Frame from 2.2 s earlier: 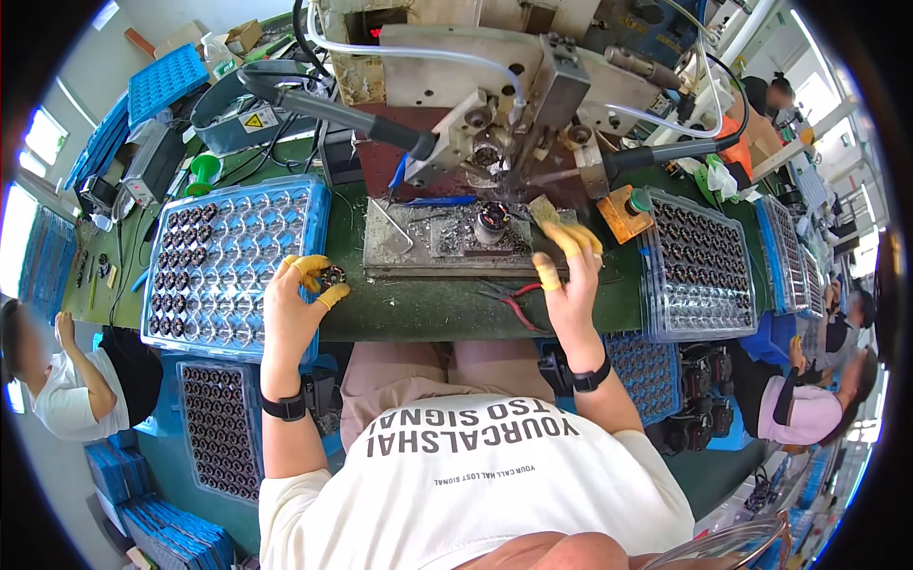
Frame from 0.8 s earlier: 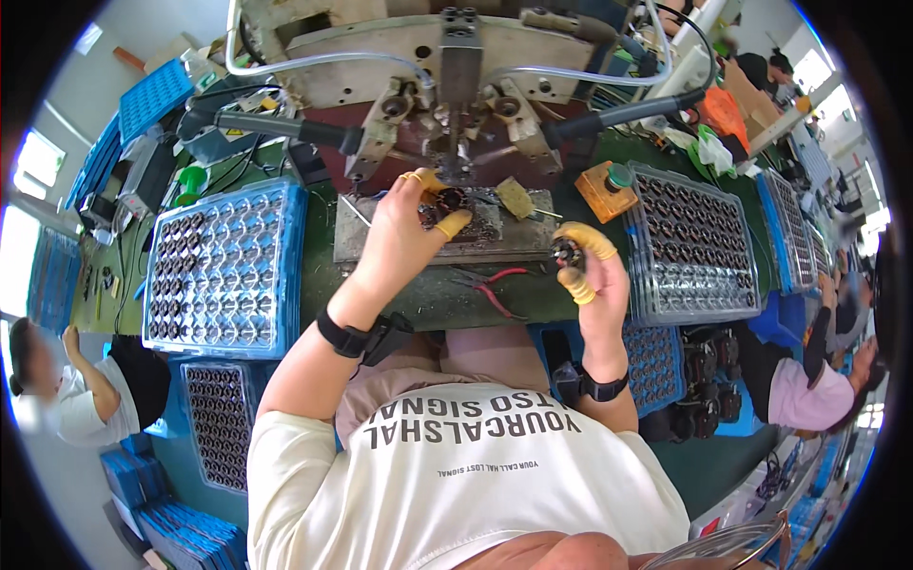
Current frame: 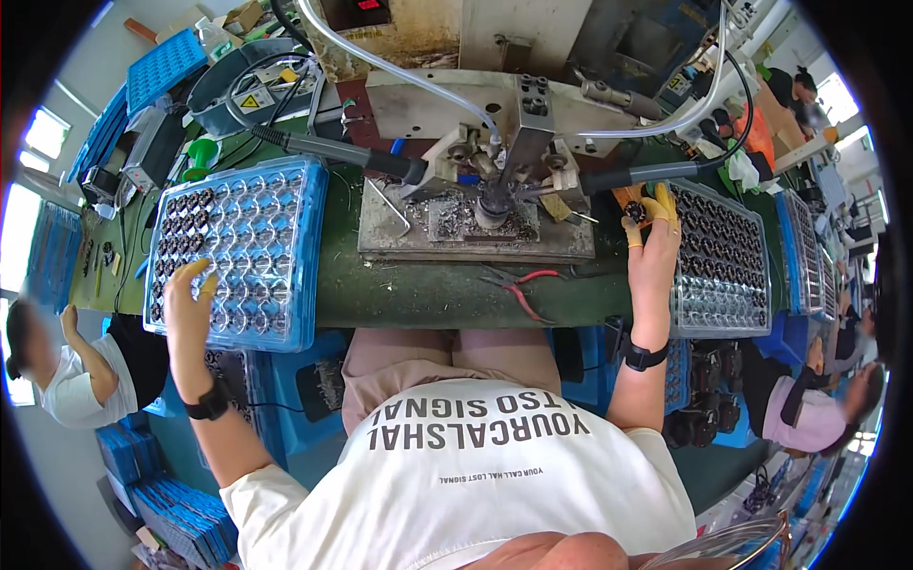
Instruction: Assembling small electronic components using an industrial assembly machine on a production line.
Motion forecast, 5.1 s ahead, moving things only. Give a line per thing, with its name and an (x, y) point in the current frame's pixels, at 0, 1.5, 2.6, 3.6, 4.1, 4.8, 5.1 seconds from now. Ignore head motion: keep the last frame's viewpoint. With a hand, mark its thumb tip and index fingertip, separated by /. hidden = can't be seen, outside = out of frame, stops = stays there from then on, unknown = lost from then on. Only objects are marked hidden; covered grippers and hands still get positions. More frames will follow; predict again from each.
small round black component: (635, 214) (628, 334) hidden hidden hidden hidden hidden
small round black component: hidden (162, 255) (296, 266) (302, 270) (308, 274) stops
red-handled pliers: (516, 285) (516, 285) (516, 285) (515, 288) (551, 304) (565, 217) (564, 207)
left hand: (211, 280)/(204, 261) (171, 260)/(163, 244) (309, 284)/(289, 249) (316, 283)/(299, 256) (321, 286)/(302, 259) (327, 292)/(307, 261) (327, 291)/(307, 261)
right hand: (630, 219)/(648, 203) (620, 333)/(639, 328) (539, 258)/(547, 240) (513, 308)/(529, 273) (560, 298)/(548, 296) (558, 234)/(563, 220) (555, 223)/(565, 201)

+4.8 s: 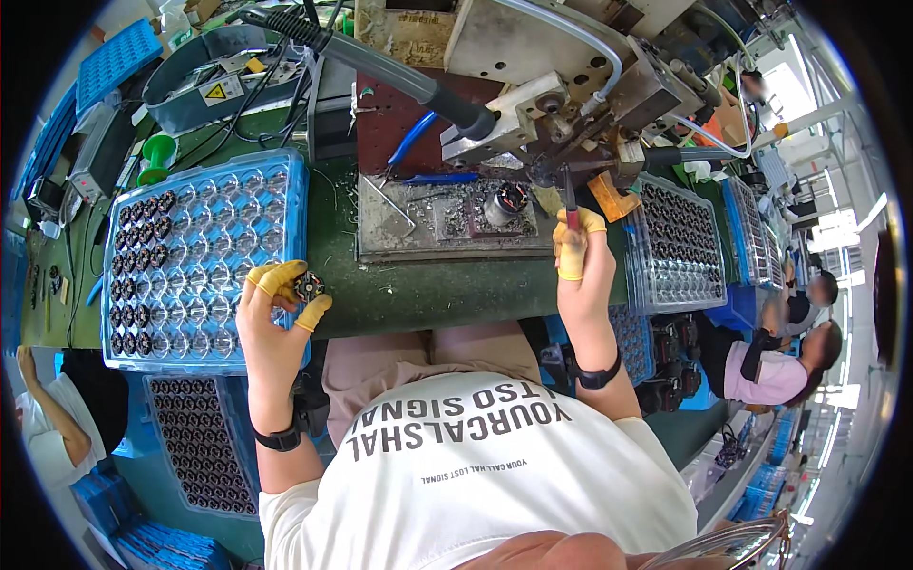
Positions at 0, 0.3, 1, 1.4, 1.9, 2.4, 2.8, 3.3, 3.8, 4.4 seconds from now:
small round black component: (511, 198) (511, 198) (511, 198) (511, 198) (511, 198) (512, 198) (548, 220) (597, 234) (620, 241) (626, 205)
small round black component: (308, 286) (307, 287) (310, 288) (312, 289) (309, 286) (304, 285) (432, 221) (499, 201) (504, 199) hidden
red-handled pliers: (572, 214) (567, 204) (575, 209) (573, 205) (524, 297) (513, 286) stops
left hand: (323, 301)/(300, 269) (323, 301)/(300, 268) (326, 304)/(302, 267) (331, 307)/(305, 270) (328, 306)/(302, 267) (316, 299)/(296, 269) (442, 237)/(423, 196) (510, 222)/(482, 179) (513, 225)/(484, 177) (394, 245)/(379, 202)
right hand: (565, 229)/(561, 216) (558, 218)/(559, 198) (567, 226)/(560, 218) (569, 218)/(560, 202) (516, 301)/(521, 272) (496, 223)/(524, 186) (527, 236)/(554, 198) (577, 243)/(597, 222) (602, 247)/(621, 227) (619, 206)/(629, 191)

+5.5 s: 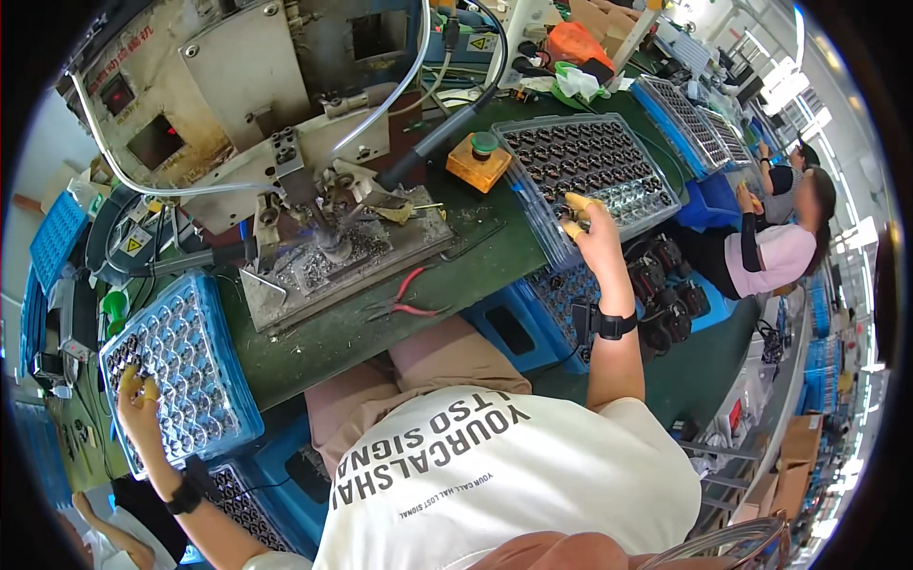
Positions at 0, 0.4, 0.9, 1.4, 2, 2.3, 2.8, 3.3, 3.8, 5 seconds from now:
small round black component: (331, 237) (331, 237) (331, 237) (331, 237) (331, 237) (330, 235) (441, 214) (472, 177) (479, 170) (603, 211)
small round black component: (140, 382) (196, 376) (210, 364) (222, 369) (223, 369) (222, 354) (337, 233) (341, 233) (342, 231) (348, 239)
left hand: (146, 385)/(132, 371) (205, 383)/(182, 364) (219, 376)/(196, 359) (229, 378)/(208, 365) (231, 378)/(211, 367) (235, 359)/(211, 346) (345, 248)/(318, 221) (352, 247)/(321, 227) (353, 248)/(324, 216) (138, 439)/(125, 434)
right hand: (565, 220)/(570, 197) (565, 213)/(571, 196) (579, 208)/(580, 191) (586, 210)/(582, 197) (405, 245)/(397, 225) (339, 255)/(346, 213) (437, 230)/(444, 194) (468, 192)/(481, 164) (474, 183)/(485, 157) (594, 214)/(607, 195)

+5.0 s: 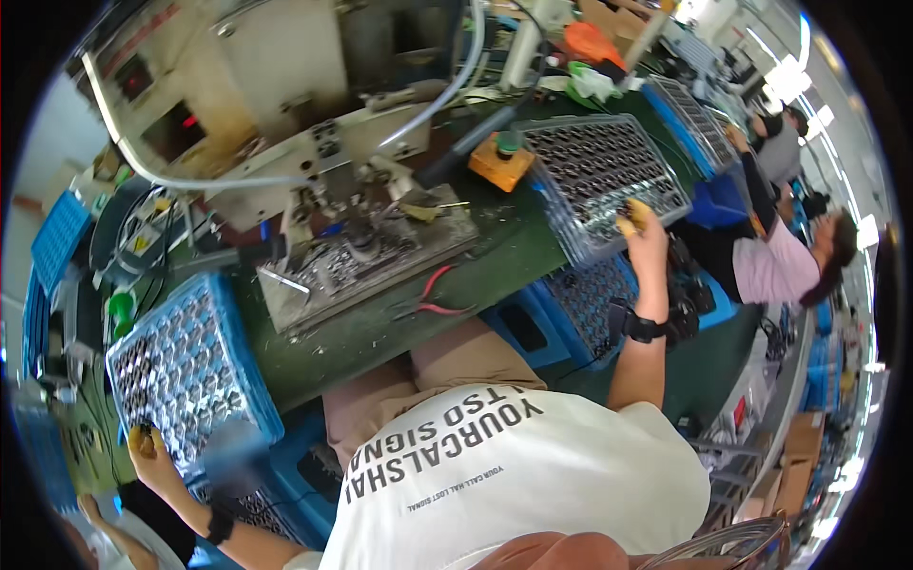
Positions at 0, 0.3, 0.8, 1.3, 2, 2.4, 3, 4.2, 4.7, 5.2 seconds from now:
small round black component: (359, 231) (359, 231) (359, 231) (359, 231) (359, 231) (359, 231) (388, 226) (481, 220) (492, 222) (516, 167)
small round black component: (144, 432) (204, 363) (225, 346) (230, 352) (240, 349) (241, 355) (249, 342) (367, 231) stops
left hand: (148, 430)/(135, 425) (213, 374)/(189, 352) (229, 350)/(206, 335) (243, 359)/(220, 343) (253, 358)/(228, 344) (256, 360)/(231, 349) (266, 349)/(235, 332) (388, 246)/(356, 213) (392, 245)/(362, 218) (387, 259)/(337, 215)
right hand: (619, 218)/(631, 200) (609, 220)/(611, 195) (542, 227)/(544, 213) (488, 241)/(488, 223) (494, 239)/(494, 218) (467, 243)/(467, 219) (375, 247)/(388, 208) (459, 241)/(472, 206) (473, 240)/(487, 207) (503, 176)/(520, 154)

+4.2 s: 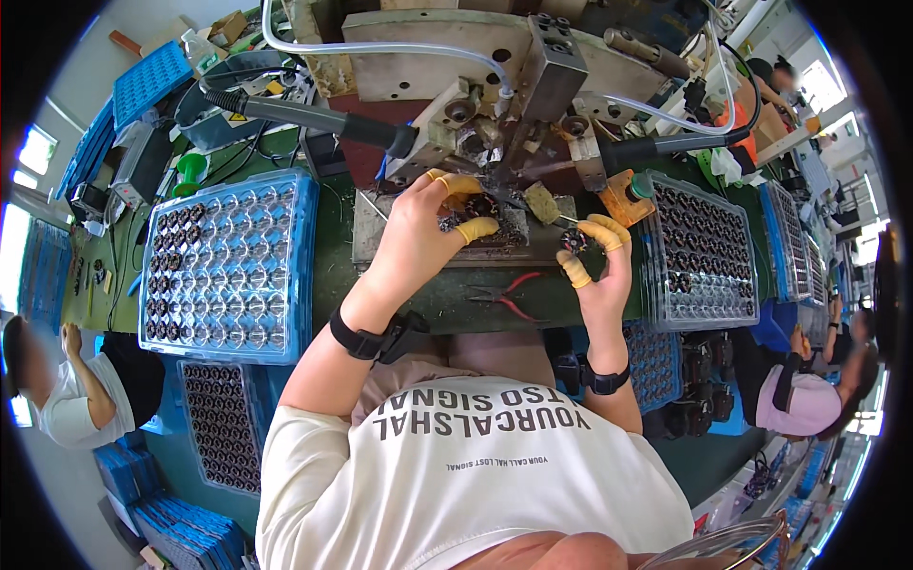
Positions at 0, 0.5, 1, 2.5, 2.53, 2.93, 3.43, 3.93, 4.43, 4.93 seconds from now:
small round black component: (575, 241) (584, 246) (625, 206) (464, 293) stops
red-handled pliers: (504, 296) (504, 296) (504, 296) (504, 296) (504, 296) (522, 300) (506, 310) (508, 305) (508, 309) (534, 297)
left hand: (491, 229)/(473, 183) (494, 230)/(475, 191) (486, 241)/(457, 178) (440, 324)/(428, 291) (447, 322)/(435, 287) (460, 313)/(455, 281) stops
right hand: (555, 254)/(581, 227) (566, 258)/(592, 233) (614, 210)/(638, 197) (474, 320)/(492, 278) (486, 317)/(504, 276) (523, 308)/(531, 283) (512, 317)/(505, 301) (512, 311)/(500, 297) (515, 317)/(507, 304) (520, 307)/(525, 273)

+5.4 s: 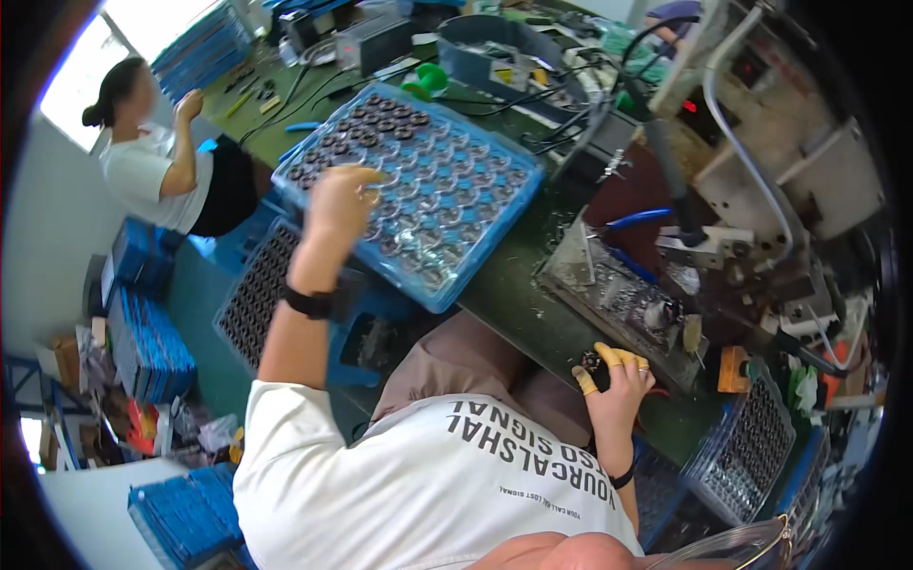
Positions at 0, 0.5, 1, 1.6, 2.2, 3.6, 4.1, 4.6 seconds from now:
small round black component: (592, 362) (744, 446) (729, 464) hidden hidden hidden hidden hidden
small round black component: (669, 309) (669, 309) (669, 309) (669, 309) (688, 368) (736, 382) (737, 473) hidden
small round black component: hidden (305, 190) (349, 192) (429, 228) (690, 305) (755, 374) stops
left hand: (371, 200)/(377, 184) (296, 201)/(295, 185) (336, 192)/(333, 169) (392, 233)/(386, 202) (644, 312)/(652, 275) (310, 189)/(298, 173) (288, 218)/(284, 198) (360, 219)/(362, 192)
right hand: (575, 369)/(599, 346) (733, 442)/(751, 441) (723, 460)/(738, 453) (651, 346)/(681, 325) (668, 370)/(697, 355) (725, 382)/(747, 377) (731, 461)/(745, 459) (739, 450)/(751, 443)

